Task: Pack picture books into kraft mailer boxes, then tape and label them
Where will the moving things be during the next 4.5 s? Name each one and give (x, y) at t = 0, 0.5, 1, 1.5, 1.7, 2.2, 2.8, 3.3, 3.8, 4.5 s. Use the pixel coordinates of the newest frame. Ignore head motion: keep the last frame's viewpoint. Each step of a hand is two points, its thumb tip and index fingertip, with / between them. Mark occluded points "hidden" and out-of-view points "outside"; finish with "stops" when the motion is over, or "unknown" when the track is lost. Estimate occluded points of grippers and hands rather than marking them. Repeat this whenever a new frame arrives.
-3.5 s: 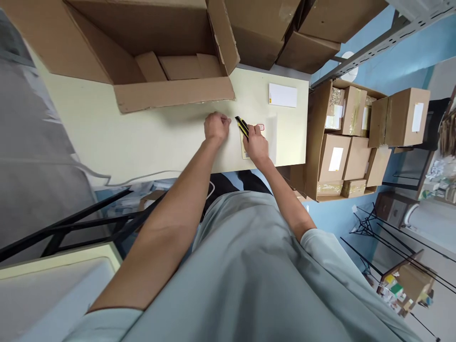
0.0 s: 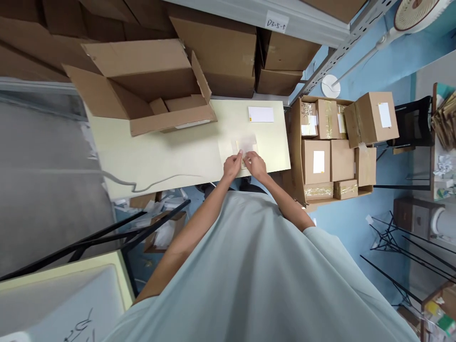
small yellow picture book: (244, 158) (247, 152) (241, 152) (182, 129) (98, 136) (5, 139) outside (117, 88) (122, 114) (71, 99)
translucent plastic sleeve: (247, 149) (246, 153) (242, 151) (193, 132) (138, 133) (71, 134) outside (127, 92) (128, 115) (71, 99)
kraft mailer box: (158, 90) (158, 90) (158, 90) (158, 90) (158, 90) (158, 90) (158, 90) (156, 95) (149, 114) (148, 119)
left hand: (240, 152)/(243, 159) (237, 158)/(237, 157) (235, 145)/(236, 151) (170, 122)/(184, 123) (130, 123)/(158, 124) (42, 124)/(89, 109) (108, 106)/(108, 90) (142, 134)/(158, 133) (133, 150)/(149, 150) (148, 163)/(140, 140)
right hand: (245, 158)/(244, 158) (255, 153)/(259, 152) (243, 150)/(255, 150) (208, 129)/(228, 126) (122, 135)/(156, 124) (82, 134)/(132, 128) (93, 48)/(125, 57) (153, 88)/(153, 94) (166, 117)/(158, 116) (185, 160)/(180, 132)

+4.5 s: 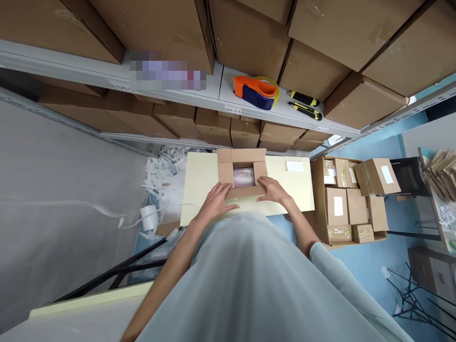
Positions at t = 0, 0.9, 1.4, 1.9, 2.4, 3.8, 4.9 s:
orange and blue tape dispenser: (256, 91) (256, 91) (256, 91) (256, 91) (253, 92) (243, 194) (263, 195)
left hand: (237, 201)/(233, 186) (233, 178)/(211, 151) (228, 176)/(225, 172) (227, 179)/(226, 177) (240, 129)/(243, 125) (224, 178)/(231, 177) (213, 184)/(213, 187)
right hand: (257, 200)/(255, 181) (255, 169)/(267, 152) (259, 177)/(259, 176) (261, 176)/(260, 175) (253, 107)/(256, 96) (241, 211)/(244, 196) (261, 199)/(270, 198)

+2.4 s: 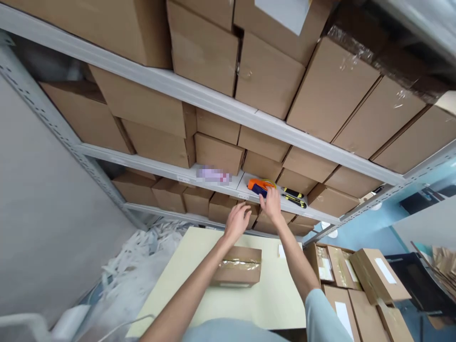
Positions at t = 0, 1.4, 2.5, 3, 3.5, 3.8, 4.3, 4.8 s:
orange and blue tape dispenser: (261, 188) (238, 276) (257, 280) (251, 257) (249, 259) (251, 261) (296, 267) (285, 268)
left hand: (248, 212)/(251, 209) (231, 250)/(234, 251) (213, 262)/(210, 266) (212, 256)/(207, 261) (217, 262)/(214, 262) (223, 260)/(221, 260) (223, 262)/(220, 261) (226, 260)/(222, 262)
right hand: (259, 197)/(263, 191) (233, 296)/(238, 278) (254, 282)/(263, 284) (248, 260)/(257, 261) (246, 263)/(255, 263) (245, 266)/(257, 266) (292, 273)/(301, 273) (274, 275)/(279, 273)

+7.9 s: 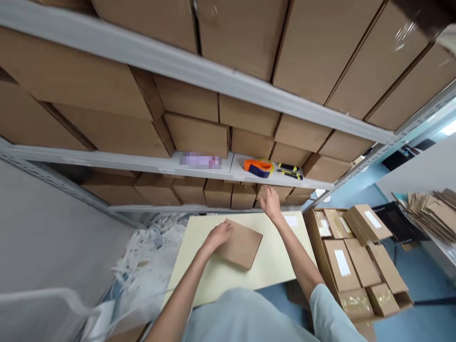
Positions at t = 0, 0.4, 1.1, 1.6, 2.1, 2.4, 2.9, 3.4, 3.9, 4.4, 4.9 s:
kraft mailer box: hidden (235, 240) (235, 240) (235, 240) (235, 240) (235, 240) (235, 240) (235, 240) (246, 232) (252, 233) (255, 241)
orange and blue tape dispenser: (258, 168) (255, 167) (254, 242) (273, 254) (279, 271) (287, 258) (278, 249) (278, 252) (271, 267) (288, 231) (271, 253)
right hand: (259, 198)/(262, 188) (255, 176)/(257, 168) (248, 255)/(251, 250) (278, 270)/(275, 260) (288, 280)/(285, 271) (292, 267)/(291, 257) (280, 258)/(283, 251) (279, 262)/(283, 256) (273, 278)/(275, 271) (291, 240)/(292, 234) (277, 256)/(271, 255)

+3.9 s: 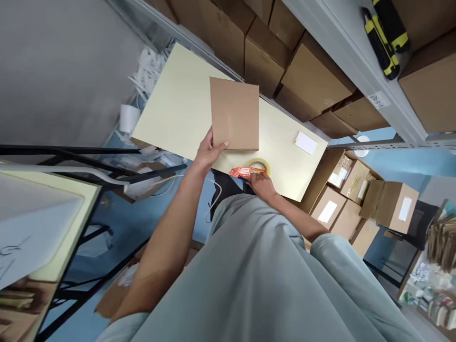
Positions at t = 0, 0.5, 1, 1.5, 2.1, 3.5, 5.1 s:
kraft mailer box: (234, 115) (242, 121) (243, 135) (238, 134) (235, 133) (229, 146) (231, 155)
orange and blue tape dispenser: (249, 172) (290, 155) (256, 161) (253, 175) (277, 165) (291, 133) outside
left hand: (232, 141)/(220, 121) (237, 145)/(228, 127) (239, 137)/(232, 116) (264, 136)/(258, 111) (256, 154)/(260, 133) (261, 162)/(263, 156) (245, 134)/(238, 117)
right hand: (247, 182)/(253, 178) (288, 165)/(292, 161) (262, 167)/(257, 163) (254, 186)/(254, 180) (278, 174)/(278, 168) (284, 140)/(289, 138) unknown

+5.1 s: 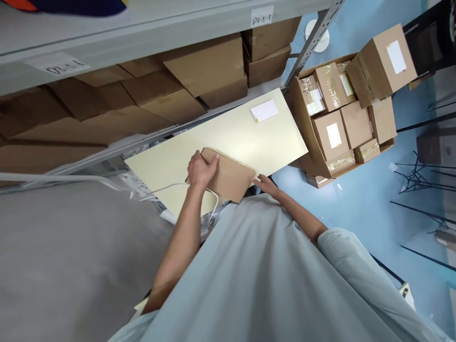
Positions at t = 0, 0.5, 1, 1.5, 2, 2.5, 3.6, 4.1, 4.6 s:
kraft mailer box: (228, 176) (232, 174) (234, 173) (236, 171) (237, 159) (237, 152) (234, 151) (236, 150) (240, 152)
left hand: (217, 156)/(200, 149) (219, 162)/(204, 165) unknown

